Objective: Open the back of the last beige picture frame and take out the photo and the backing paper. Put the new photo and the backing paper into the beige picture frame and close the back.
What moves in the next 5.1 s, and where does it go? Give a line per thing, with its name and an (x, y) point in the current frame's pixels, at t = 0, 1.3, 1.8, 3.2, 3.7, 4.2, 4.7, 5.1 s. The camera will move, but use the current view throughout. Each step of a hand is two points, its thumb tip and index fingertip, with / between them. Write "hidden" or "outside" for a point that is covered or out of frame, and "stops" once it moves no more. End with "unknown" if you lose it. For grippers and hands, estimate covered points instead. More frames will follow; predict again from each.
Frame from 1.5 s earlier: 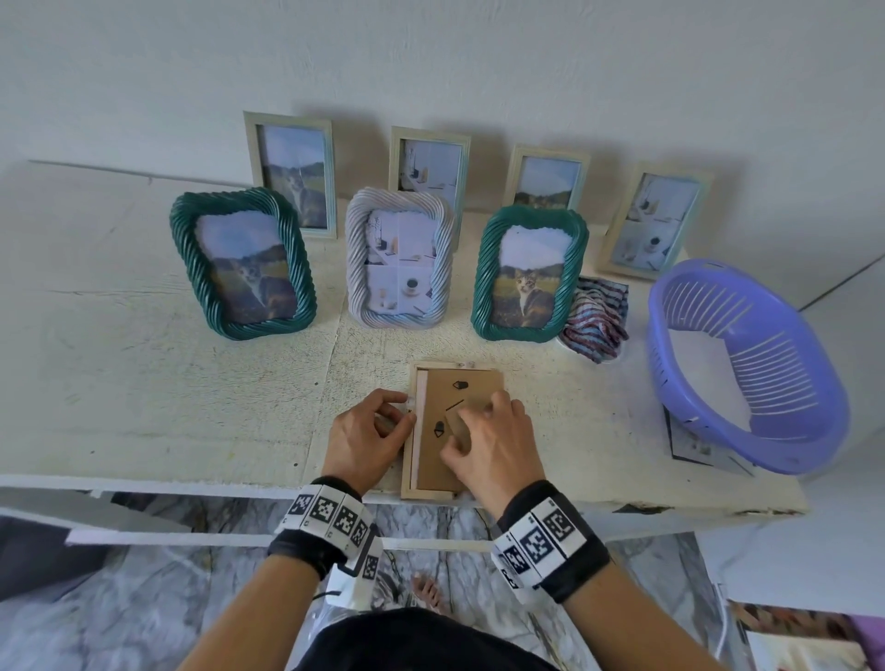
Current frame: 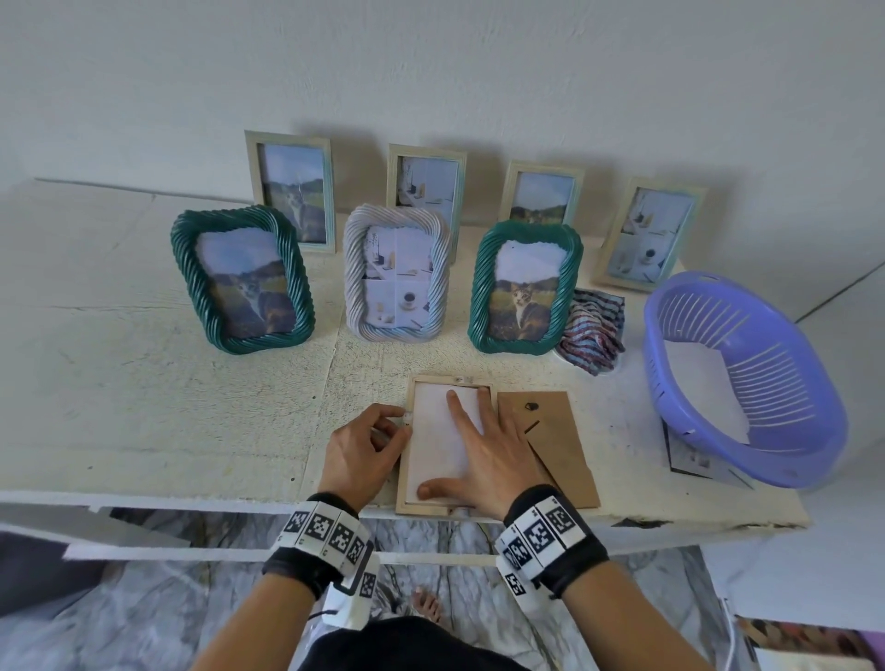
cat photo: (445, 440) (510, 413) (684, 518) (703, 463) stops
interior collage photo with white back: (705, 387) (705, 387) (705, 387) (729, 385) (722, 379) (791, 298) (498, 388) (461, 429)
left hand: (406, 428)/(403, 415) (508, 401)/(503, 410) (677, 420)/(684, 384) (691, 425)/(677, 400) (695, 418)/(680, 398) (621, 325)/(625, 301) (432, 407)/(437, 400) (402, 436)/(406, 411)
right hand: (416, 493)/(454, 390) (547, 466)/(540, 454) (729, 580)/(716, 564) (701, 357)/(706, 323) (689, 334)/(684, 310) (748, 255)/(729, 232) (509, 408)/(513, 398) (494, 448)/(493, 440)

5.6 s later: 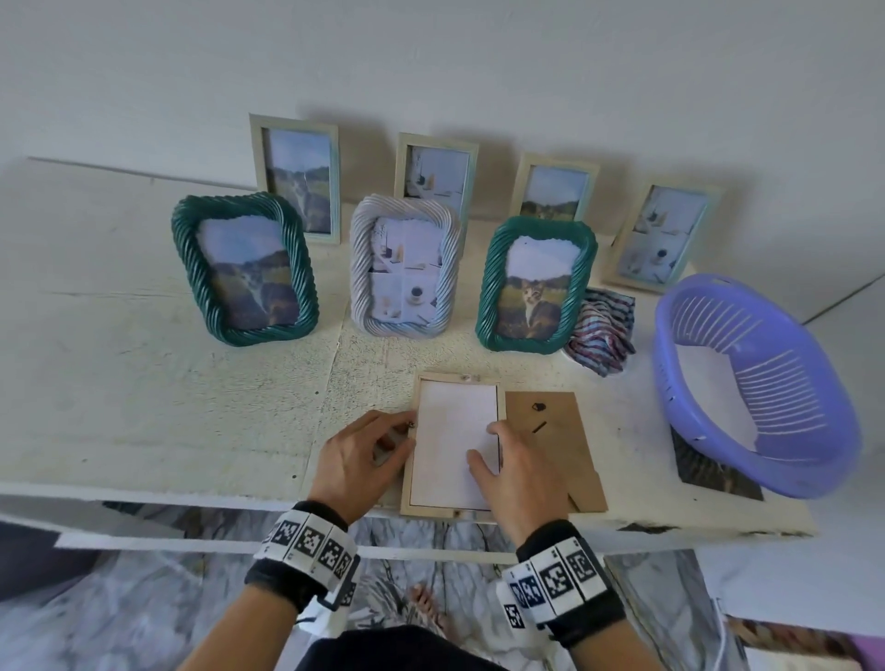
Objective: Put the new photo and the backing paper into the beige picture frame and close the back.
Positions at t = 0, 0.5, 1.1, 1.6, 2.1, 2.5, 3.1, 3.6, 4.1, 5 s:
brown backing board: (556, 448) (545, 447) (473, 442) (465, 441) stops
interior collage photo with white back: (455, 444) (434, 458) (434, 458) (434, 458) hidden hidden hidden hidden hidden hidden
right hand: (471, 443)/(488, 421) (545, 458)/(565, 437) (459, 448)/(489, 425) (455, 448)/(481, 425) (504, 446)/(490, 426) (505, 438)/(503, 431) (491, 434)/(510, 430) (492, 435)/(505, 431) (491, 403)/(472, 377) (467, 524)/(473, 428)

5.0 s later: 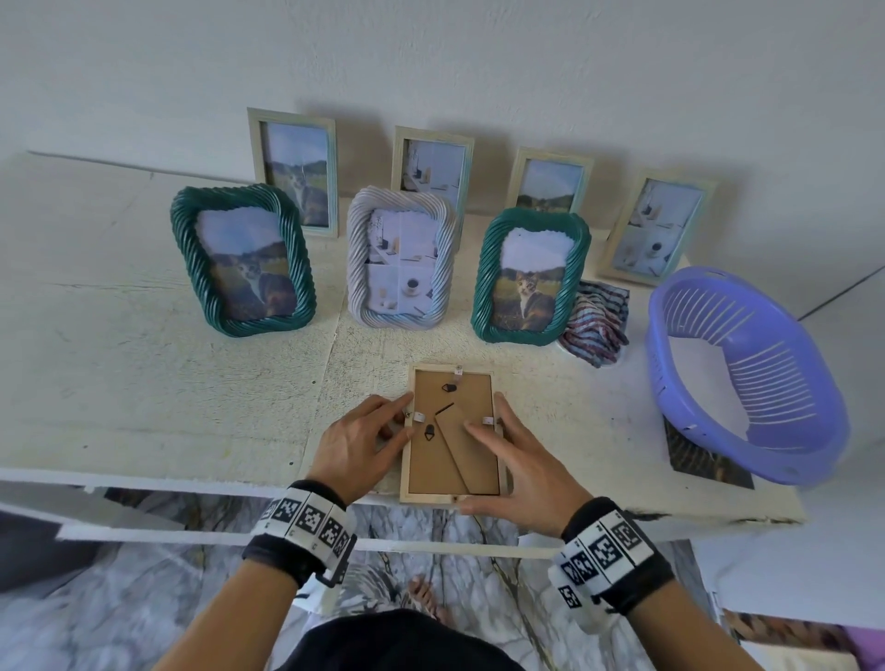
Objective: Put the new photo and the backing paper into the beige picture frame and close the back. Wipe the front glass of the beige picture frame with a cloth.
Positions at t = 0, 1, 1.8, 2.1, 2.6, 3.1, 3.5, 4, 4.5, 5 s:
beige picture frame: (454, 434) (453, 431) (529, 418) (478, 406) (462, 407) (464, 394) (477, 394) (461, 390) (463, 382) (465, 390)
interior collage photo with white back: hidden hidden (530, 415) (479, 405) (463, 405) (464, 392) (470, 392) (451, 395) (459, 386) (461, 390)
striped cloth: (596, 322) (596, 322) (596, 322) (596, 322) (593, 307) (584, 333) (505, 356) (460, 363) (473, 351) (485, 338)
left hand: (412, 425)/(410, 391) (416, 415)/(410, 385) (472, 381)/(469, 353) (434, 363)/(431, 336) (419, 363)/(412, 334) (419, 349)/(416, 319) (435, 352)/(423, 311) (421, 347)/(410, 305) stops
right hand: (461, 510)/(468, 417) (457, 458)/(474, 395) (573, 403)/(559, 397) (596, 336)/(597, 325) (582, 328)/(595, 304) (591, 348)/(589, 309) (494, 374)/(500, 345) (465, 403)/(452, 361) (485, 385)/(463, 349) (493, 372)/(475, 335)

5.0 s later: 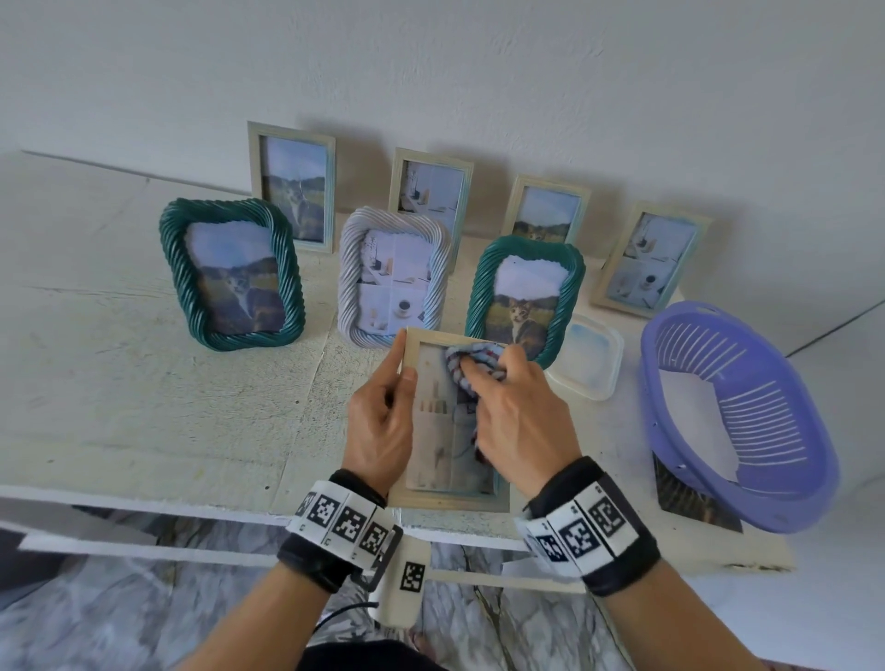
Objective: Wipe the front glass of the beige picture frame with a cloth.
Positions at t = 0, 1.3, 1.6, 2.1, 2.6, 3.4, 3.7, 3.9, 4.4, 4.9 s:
beige picture frame: (451, 421) (449, 433) (449, 437) (441, 431) (448, 429) (449, 415) (438, 417) (438, 415) stops
interior collage photo with white back: (447, 421) (445, 436) (442, 442) (438, 434) (442, 439) (448, 414) (438, 417) (438, 415) (432, 407) (436, 406)
striped cloth: (474, 367) (465, 410) (444, 404) (456, 395) (440, 404) (492, 395) (482, 429) (482, 410) (452, 444) (461, 418)
left hand: (410, 370)/(397, 329) (406, 376)/(402, 336) (412, 374)/(405, 338) (393, 377)/(393, 343) (399, 373)/(402, 339) (403, 360)/(399, 328) (394, 367)/(387, 331) (394, 363)/(389, 329) (388, 357)/(382, 324) (397, 357)/(391, 323)
right hand: (481, 403)/(464, 363) (485, 443)/(453, 421) (468, 445)/(434, 418) (477, 434)/(443, 403) (468, 441)/(425, 422) (514, 449)/(487, 410) (501, 490)/(480, 452) (493, 477)/(474, 430) (479, 494)/(447, 464) (486, 458)/(450, 433)

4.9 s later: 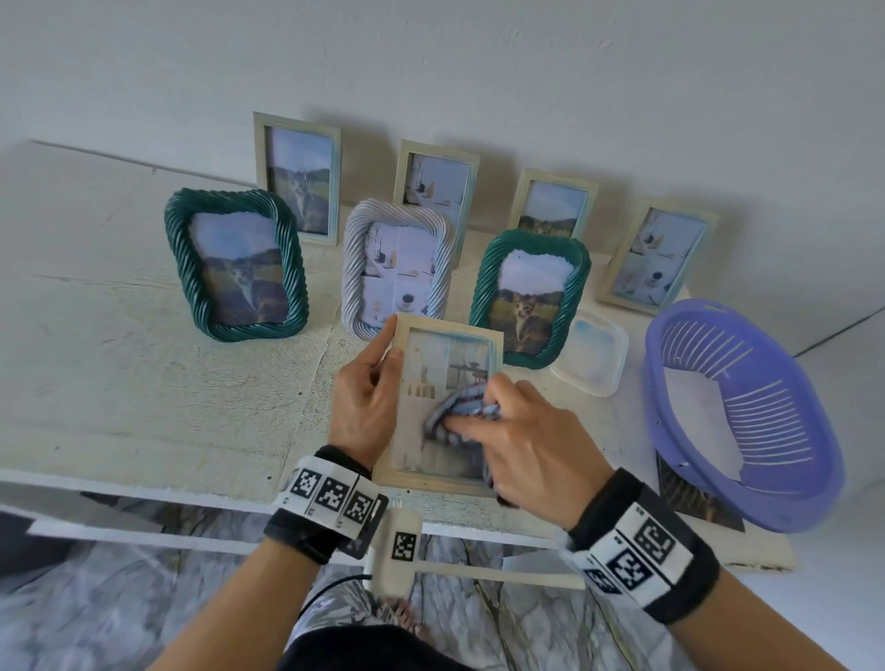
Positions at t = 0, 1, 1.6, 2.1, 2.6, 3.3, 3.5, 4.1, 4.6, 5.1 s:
beige picture frame: (440, 404) (435, 404) (440, 407) (440, 403) (429, 400) (416, 407) (419, 406) (441, 398) (438, 402) (434, 403)
interior collage photo with white back: (437, 400) (435, 399) (433, 407) (438, 401) (429, 399) (416, 405) (419, 404) (441, 396) (436, 399) (429, 403)
striped cloth: (462, 412) (450, 443) (446, 361) (480, 417) (561, 445) (599, 330) (599, 332) (595, 349) stops
left hand: (399, 350)/(394, 316) (392, 349)/(391, 316) (395, 353)/(386, 317) (392, 352)/(386, 315) (378, 353)/(369, 315) (368, 357)/(356, 321) (371, 355)/(360, 318) (395, 341)/(391, 330) (462, 356)/(471, 372) (464, 380)/(446, 342)
right hand: (487, 453)/(451, 427) (468, 469)/(435, 469) (457, 387)/(434, 344) (473, 433)/(469, 410) (561, 432)/(539, 400) (579, 343)/(597, 329) (568, 355)/(592, 331) (496, 404)/(472, 403) (433, 425)/(445, 386) (485, 393)/(458, 393)

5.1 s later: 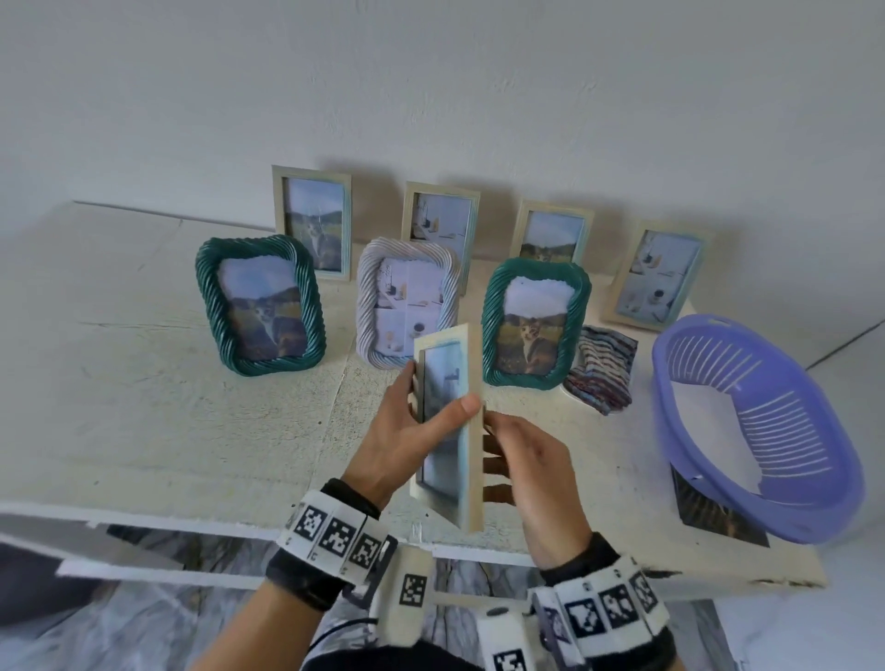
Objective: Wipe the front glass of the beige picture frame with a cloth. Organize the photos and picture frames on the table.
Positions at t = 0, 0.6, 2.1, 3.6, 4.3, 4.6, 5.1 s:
beige picture frame: (448, 425) (327, 376) (188, 215) hidden hidden hidden hidden
cat photo: (712, 513) (712, 513) (712, 513) (712, 513) (723, 487) (688, 528) (622, 562)
interior collage photo with white back: (442, 425) (326, 376) (188, 216) hidden hidden hidden hidden
purple plastic basket: (759, 427) (759, 427) hidden (812, 409) (837, 399) (824, 413) (793, 449)
left hand: (475, 401)/(456, 366) (224, 278)/(311, 324) (140, 149)/(169, 197) (647, 428)/(645, 426) (712, 466)/(708, 411) (690, 508)/(681, 449) (634, 542)/(603, 479)
right hand: (496, 413)/(470, 414) (393, 342)/(368, 357) (208, 160)/(211, 139) (781, 453)/(778, 421) (852, 443)/(841, 407) (802, 480)/(786, 443) (737, 513)/(724, 479)

